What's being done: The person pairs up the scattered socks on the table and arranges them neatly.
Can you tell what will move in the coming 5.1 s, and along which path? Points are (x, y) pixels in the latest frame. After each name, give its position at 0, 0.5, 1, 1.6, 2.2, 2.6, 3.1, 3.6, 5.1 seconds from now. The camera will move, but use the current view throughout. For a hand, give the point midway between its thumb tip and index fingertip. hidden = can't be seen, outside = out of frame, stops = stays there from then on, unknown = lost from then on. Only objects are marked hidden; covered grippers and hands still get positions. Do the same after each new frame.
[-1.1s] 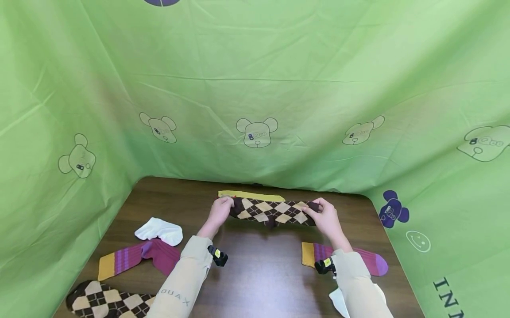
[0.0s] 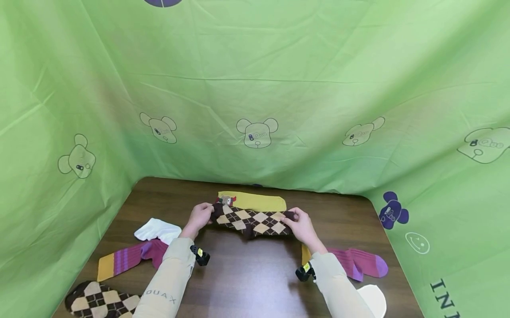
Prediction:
left hand: (217, 211) (215, 216) (216, 218) (215, 218) (215, 216) (217, 216) (217, 211) (217, 205) (185, 207)
right hand: (289, 218) (285, 223) (288, 221) (286, 224) (285, 224) (286, 223) (287, 218) (284, 213) (249, 222)

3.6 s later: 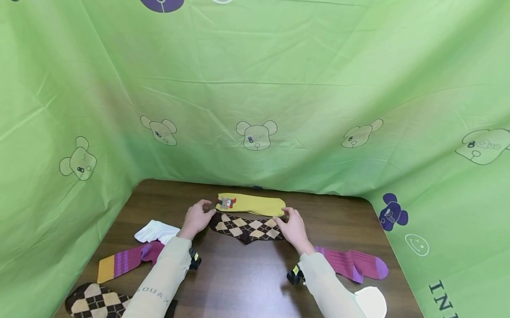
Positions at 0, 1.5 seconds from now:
left hand: (216, 207) (185, 209)
right hand: (284, 214) (249, 224)

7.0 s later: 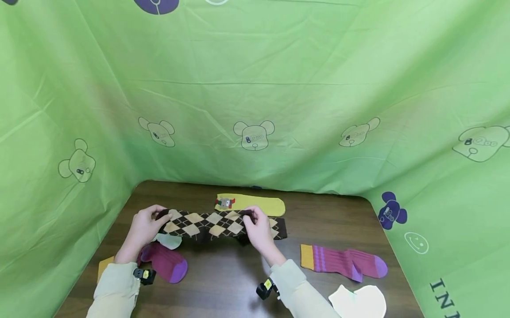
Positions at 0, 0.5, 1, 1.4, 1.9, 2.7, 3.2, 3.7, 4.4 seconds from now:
brown argyle sock: (206, 224) (226, 217) (239, 213) (246, 213) (249, 214) (248, 224) stops
left hand: (172, 214) (193, 208) (206, 204) (212, 203) (218, 201) (216, 210) (220, 216) (219, 219) (216, 218)
right hand: (248, 216) (270, 207) (284, 203) (291, 204) (295, 210) (291, 220) (287, 224) (285, 226) (288, 222)

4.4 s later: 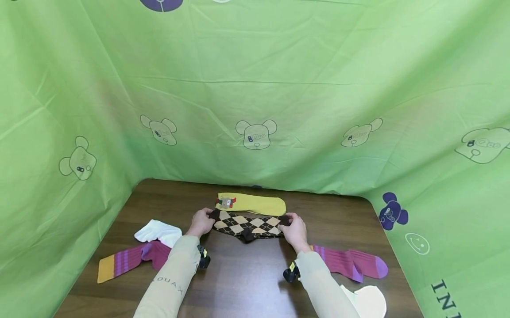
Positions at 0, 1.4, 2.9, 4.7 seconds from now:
left hand: (217, 217) (210, 202) (165, 198) unknown
right hand: (289, 221) (284, 206) (246, 205) (200, 240)

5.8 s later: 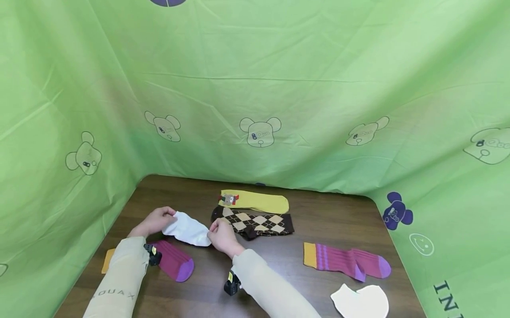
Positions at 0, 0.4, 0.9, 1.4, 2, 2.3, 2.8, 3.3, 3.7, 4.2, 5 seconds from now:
white ankle sock: (187, 229) (191, 225) (197, 219) (205, 215) (214, 214) (219, 214) (231, 217) (240, 221) (245, 225) (249, 235) (249, 256)
left hand: (179, 220) (179, 213) (181, 210) (188, 210) (197, 208) (203, 208) (214, 211) (222, 213) (227, 217) (232, 227) (234, 252)
right hand: (214, 235) (216, 233) (223, 221) (232, 211) (240, 215) (246, 212) (259, 214) (268, 216) (274, 222) (279, 234) (282, 254)

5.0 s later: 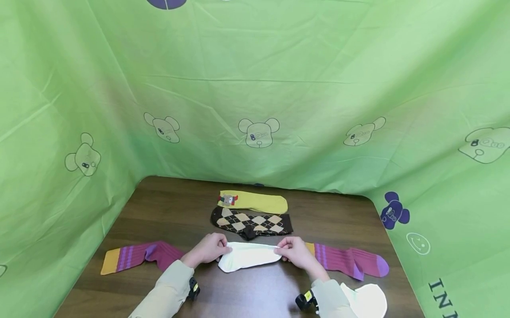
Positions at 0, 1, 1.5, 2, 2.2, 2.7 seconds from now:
left hand: (233, 252) (230, 248) (233, 244) (245, 237) (255, 239) (275, 244)
right hand: (281, 254) (280, 253) (281, 249) (293, 240) (301, 237) (324, 236)

